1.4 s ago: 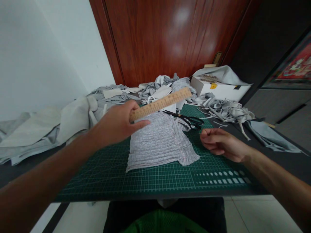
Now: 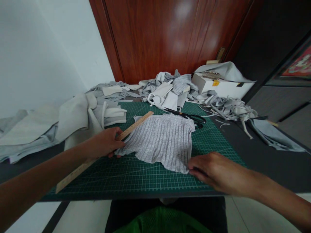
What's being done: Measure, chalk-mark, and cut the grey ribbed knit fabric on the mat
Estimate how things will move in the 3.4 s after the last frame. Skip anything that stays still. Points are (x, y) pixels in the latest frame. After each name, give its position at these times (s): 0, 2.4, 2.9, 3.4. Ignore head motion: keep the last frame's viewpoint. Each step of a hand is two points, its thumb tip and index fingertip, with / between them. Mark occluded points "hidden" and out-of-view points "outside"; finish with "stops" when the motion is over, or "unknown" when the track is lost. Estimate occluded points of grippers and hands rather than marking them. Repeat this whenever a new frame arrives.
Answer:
wooden ruler: (111, 146) (183, 158) (175, 164) (170, 166)
left hand: (127, 146)/(123, 141) (144, 155)/(152, 155) (145, 168)/(153, 164) (145, 169)/(150, 163)

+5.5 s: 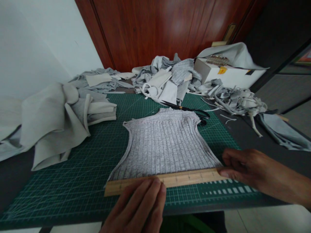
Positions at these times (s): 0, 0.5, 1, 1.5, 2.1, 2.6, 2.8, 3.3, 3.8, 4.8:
wooden ruler: (168, 181) (177, 182) (175, 182) (169, 181) (170, 179) (169, 179) (168, 179) (170, 179) (168, 181) (164, 185)
pink tailor's chalk: hidden hidden (197, 145) (168, 140) (169, 140) (170, 142) (170, 142) (180, 134) (173, 141) (115, 178)
left hand: (156, 210)/(167, 193) (162, 211)/(167, 188) (162, 216)/(167, 192) (157, 213)/(169, 193) (159, 213)/(165, 194) (155, 215)/(163, 196) (157, 214)/(164, 193) (160, 209)/(164, 188) unknown

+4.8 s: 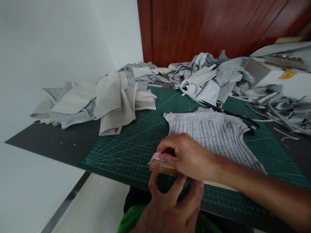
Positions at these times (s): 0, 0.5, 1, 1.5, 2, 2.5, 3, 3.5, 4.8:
wooden ruler: (199, 179) (199, 180) (200, 180) (200, 179) (203, 180) (204, 179) (207, 177) (211, 177) (210, 176)
pink tailor's chalk: (157, 157) (156, 158) (159, 159) (171, 161) (168, 160) (176, 162) (187, 164) (198, 161) (210, 166)
left hand: (198, 205)/(200, 189) (198, 204)/(200, 190) (199, 205)/(203, 189) (199, 207)/(203, 187) (199, 208)/(202, 189) (198, 207)/(203, 188) (198, 203)/(202, 184) (201, 207)/(203, 182) (194, 191)/(211, 175)
right hand: (157, 156)/(160, 160) (155, 158)/(160, 163) (163, 160)/(165, 166) (176, 161)/(180, 170) (174, 161)/(176, 168) (183, 162)/(183, 170) (190, 165)/(197, 174) (200, 163)/(204, 171) (216, 168)/(216, 176)

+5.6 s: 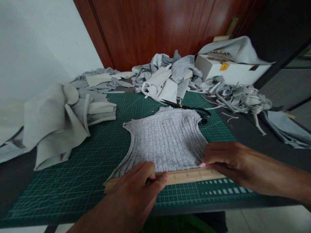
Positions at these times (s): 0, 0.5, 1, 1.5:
pink tailor's chalk: (203, 165) (229, 161) (235, 153) (235, 159)
right hand: (207, 164)/(205, 174) (236, 158)/(230, 168) (241, 152)/(234, 158) (241, 158)/(234, 165)

